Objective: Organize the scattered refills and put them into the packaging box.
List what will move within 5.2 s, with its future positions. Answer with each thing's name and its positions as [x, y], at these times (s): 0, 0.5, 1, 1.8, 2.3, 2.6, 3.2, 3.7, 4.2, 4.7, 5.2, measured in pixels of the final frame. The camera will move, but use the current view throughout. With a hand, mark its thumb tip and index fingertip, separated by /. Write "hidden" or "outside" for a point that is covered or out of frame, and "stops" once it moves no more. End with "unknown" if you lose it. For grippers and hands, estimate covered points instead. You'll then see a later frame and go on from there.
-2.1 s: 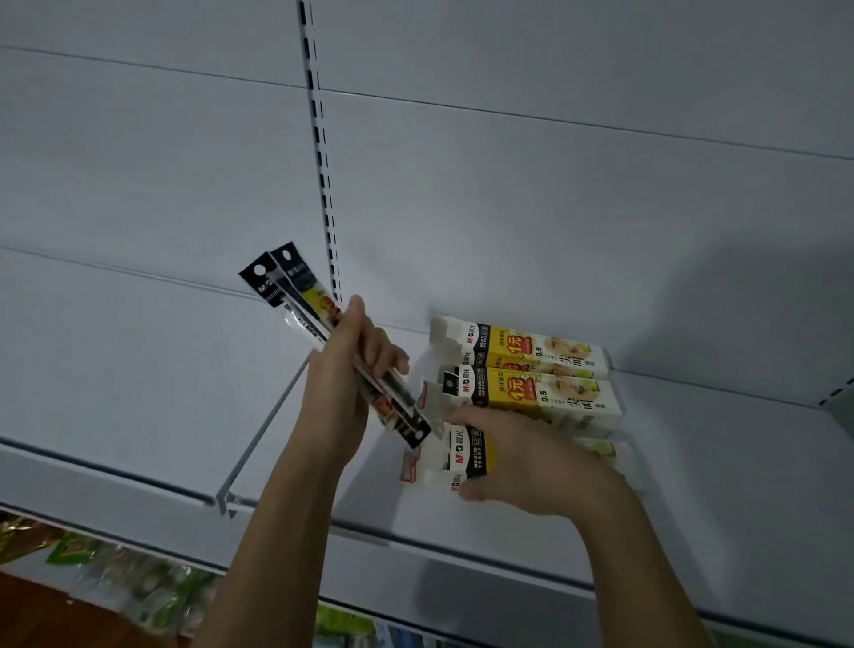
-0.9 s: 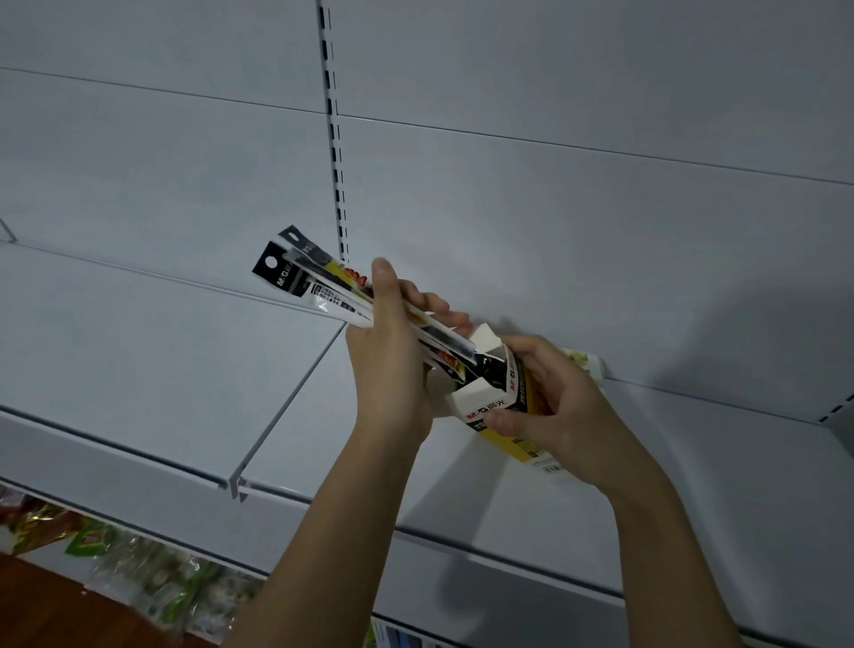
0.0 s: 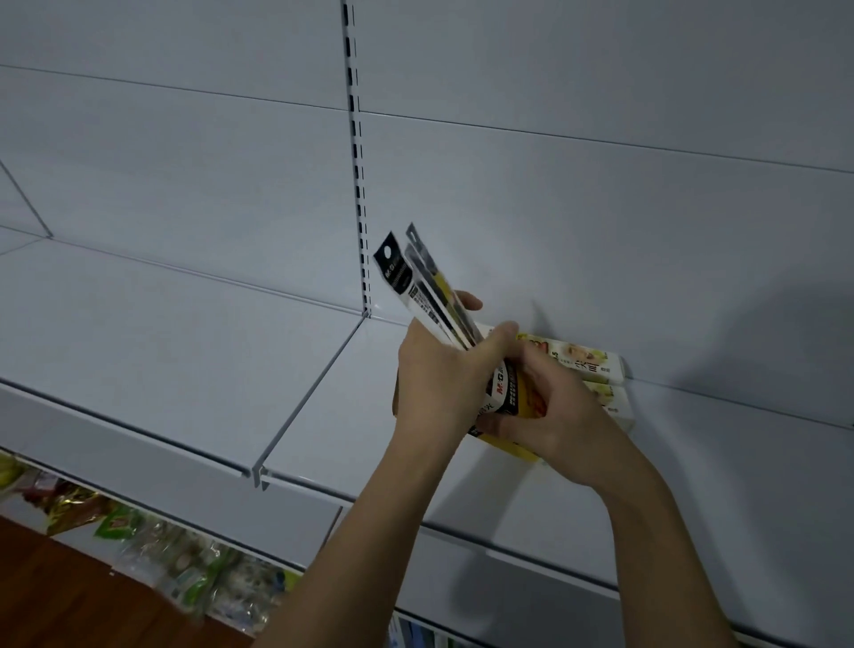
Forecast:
bunch of pen refill packets: [443, 310] [471, 334] [464, 372] hidden hidden hidden hidden hidden hidden hidden hidden
yellow and white refill box: [524, 408] [523, 409] [519, 408] [559, 441] [556, 444] [520, 453] [520, 453] hidden hidden hidden hidden
left hand: [514, 321]/[480, 302] [470, 313]/[480, 327] [444, 346]/[464, 343] [473, 426]/[476, 418] [467, 402]/[464, 400] [428, 388]/[429, 381] outside outside outside outside outside
right hand: [471, 423]/[474, 358] [480, 409]/[484, 346] [470, 424]/[477, 366] [479, 464]/[476, 402] [475, 456]/[471, 387] [478, 402]/[464, 383] outside/[72, 624] outside outside outside outside

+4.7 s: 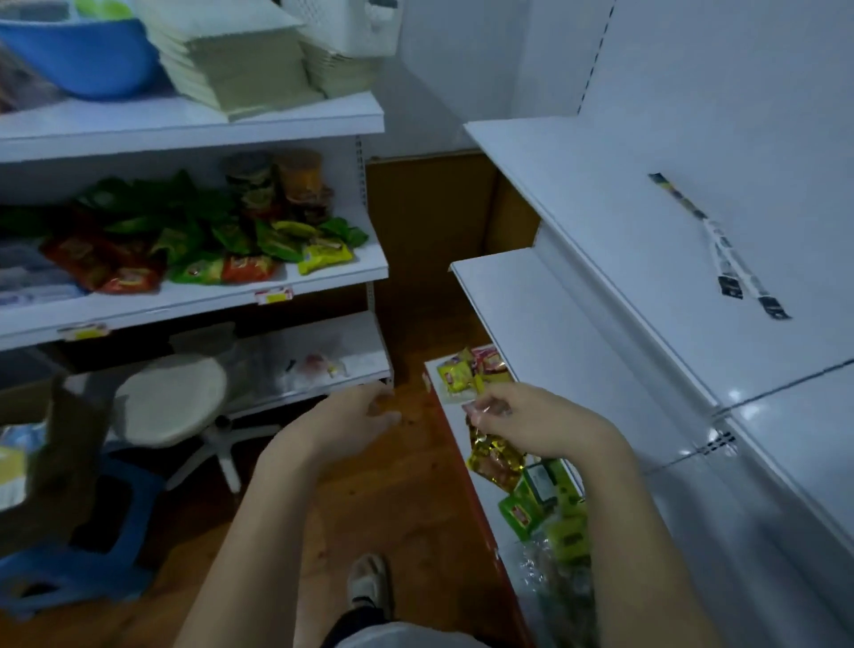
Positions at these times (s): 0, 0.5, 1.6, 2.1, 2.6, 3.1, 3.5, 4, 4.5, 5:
bunch of pen refill packets: [721, 250] [721, 250] [731, 253] [717, 238] [701, 234] [691, 238] [682, 235] [674, 239] [630, 295] [555, 510]
left hand: [400, 407]/[397, 387] [505, 195]/[512, 197] [650, 190]/[657, 190] [701, 232]/[719, 205] [680, 221]/[689, 213] [690, 240]/[707, 230] [675, 245]/[687, 236] [662, 226]/[667, 230] [613, 275]/[605, 285] [532, 493]/[521, 478]
right hand: [468, 411]/[469, 405] [536, 206]/[529, 207] [766, 273]/[774, 265] [759, 259]/[755, 259] [735, 265]/[757, 267] [705, 257]/[710, 222] [711, 225]/[732, 212] [726, 241]/[713, 246] [599, 303]/[600, 320] [473, 608]/[482, 629]

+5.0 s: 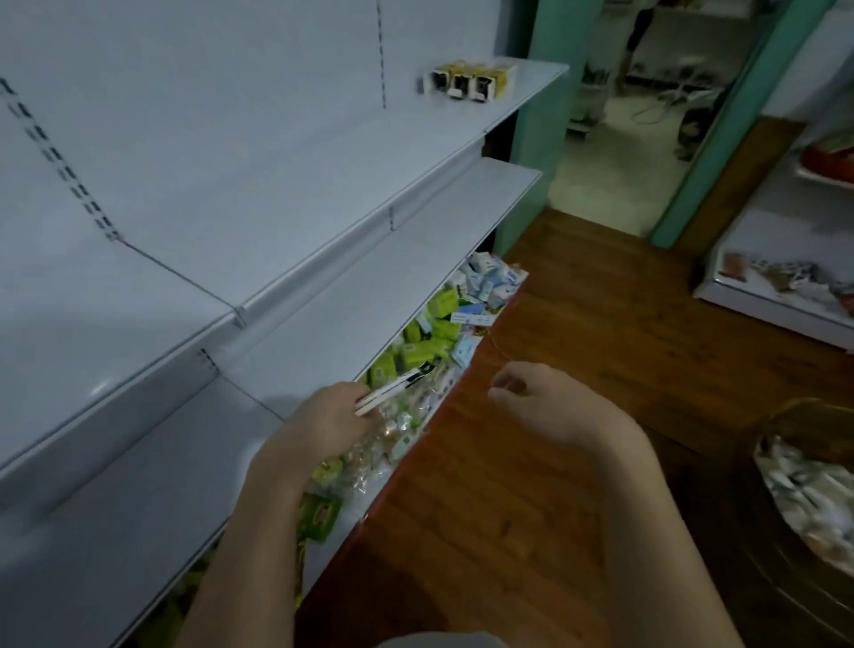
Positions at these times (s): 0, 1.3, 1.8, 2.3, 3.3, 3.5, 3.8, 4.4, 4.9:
bunch of pen refill packets: [378, 395] [595, 128] [559, 79] [506, 28] [493, 58] [490, 61] [484, 64] [478, 89] [475, 90]
left hand: [377, 413]/[374, 421] [605, 130]/[602, 141] [567, 80]/[569, 82] [501, 12]/[517, 28] [504, 53]/[485, 50] [497, 63]/[482, 51] [489, 62]/[471, 60] [480, 82]/[471, 81] [478, 83]/[474, 83]
right hand: [487, 384]/[486, 384] [640, 167]/[635, 175] [588, 116]/[583, 121] [521, 41]/[516, 46] [491, 48]/[491, 53] [489, 49]/[489, 52] [485, 39]/[484, 47] [495, 86]/[482, 69] [495, 86]/[482, 69]

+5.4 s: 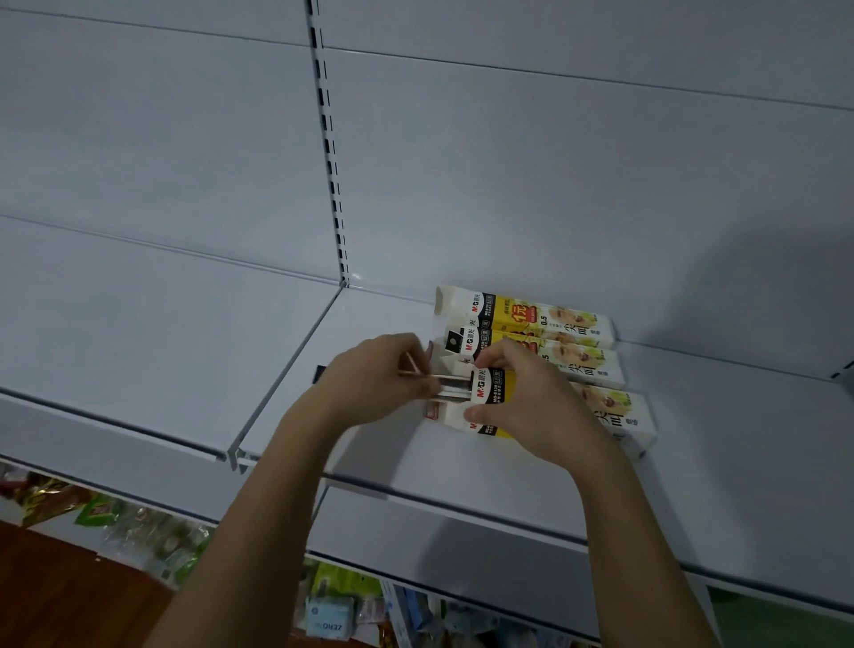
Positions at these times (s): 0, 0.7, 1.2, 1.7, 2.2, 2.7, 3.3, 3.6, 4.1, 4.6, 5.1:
yellow and white refill box: [550, 409] [549, 407] [550, 409] [556, 408] [561, 406] [551, 408] [551, 408] [548, 419] [545, 411] [527, 406] [525, 409]
bunch of pen refill packets: [420, 383] [414, 375] [438, 379] [447, 384] [460, 379] [460, 379] [477, 380] [471, 384] [461, 391] [457, 375] hidden
left hand: [442, 384]/[428, 375] [429, 376]/[412, 367] [466, 386]/[451, 378] [435, 373]/[426, 368] [451, 356]/[449, 357] [444, 339]/[438, 369] [475, 341]/[464, 361] [491, 356]/[480, 375] [449, 376]/[450, 378] [459, 365]/[460, 365] [462, 375]/[470, 372]
right hand: [464, 412]/[475, 366] [464, 412]/[475, 367] [465, 413]/[476, 365] [470, 413]/[480, 364] [470, 397]/[484, 357] [635, 365]/[634, 366] [640, 365]/[634, 391] [622, 364]/[620, 391] [626, 365]/[620, 388] [616, 378]/[609, 397] [607, 386]/[602, 401]

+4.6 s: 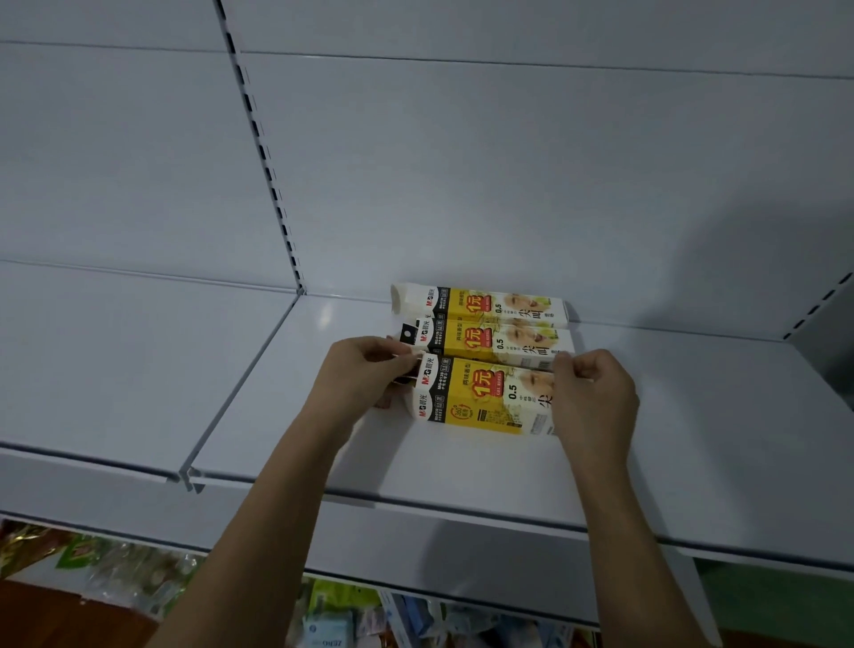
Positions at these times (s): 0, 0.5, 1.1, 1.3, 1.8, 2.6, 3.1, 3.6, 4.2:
yellow and white refill box: [491, 395] [482, 398] [459, 409] [450, 408] [458, 337] [527, 395] [518, 385] [497, 373] [491, 371]
bunch of pen refill packets: [411, 370] hidden hidden hidden [429, 230] hidden hidden hidden hidden
left hand: [412, 360]/[414, 360] [417, 370]/[425, 366] [400, 370]/[411, 375] [387, 353]/[405, 364] [456, 279]/[387, 230] [508, 296]/[522, 313] [507, 282]/[518, 298] [524, 309]/[516, 288] [507, 311]/[482, 290]
right hand: [568, 357]/[564, 376] [560, 366]/[556, 382] [533, 364]/[529, 393] [449, 429]/[481, 392] [430, 371]/[477, 335] [526, 308]/[557, 245] [533, 301]/[530, 289] [519, 261]/[483, 259] [504, 276]/[491, 259]

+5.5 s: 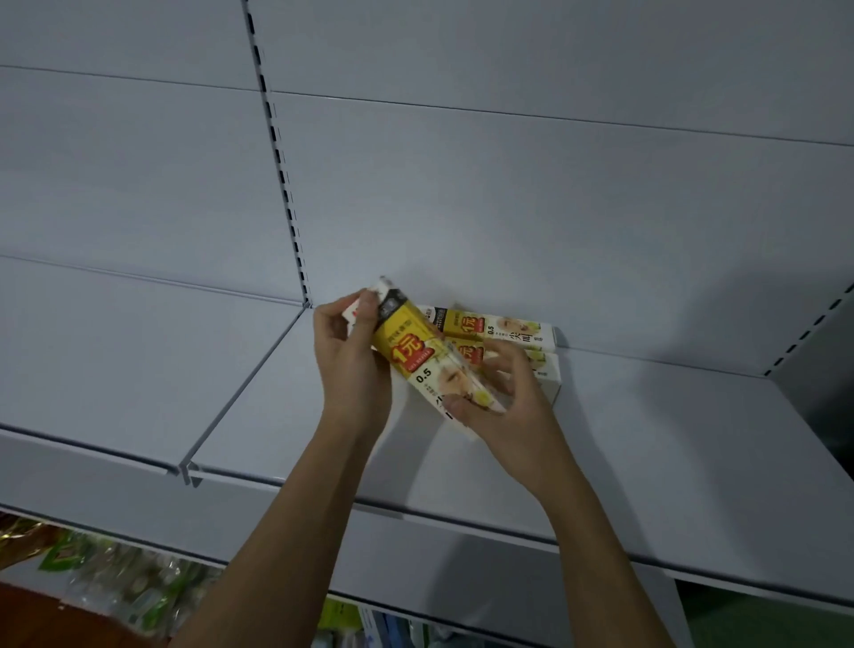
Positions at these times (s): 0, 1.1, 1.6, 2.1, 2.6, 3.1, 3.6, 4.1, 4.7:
yellow and white refill box: [424, 355] [475, 399] [457, 400] stops
yellow and white refill box: [491, 359] [491, 359] [471, 347] [431, 268] [413, 367] [414, 383] [404, 383] [395, 381] [379, 372]
left hand: [375, 298]/[369, 304] [395, 360]/[388, 357] [403, 333]/[410, 341] [398, 242]/[368, 193] [422, 331]/[401, 278] [401, 328]/[422, 307] [422, 328]/[407, 325] [406, 327]/[406, 320] [418, 331]/[399, 314]
right hand: [444, 398]/[473, 341] [533, 385]/[557, 377] [544, 360]/[537, 356] [489, 330]/[496, 309] [464, 277]/[488, 222] [488, 267]/[508, 258] [430, 302]/[450, 252] [399, 309]/[378, 272] [410, 299]/[384, 266]

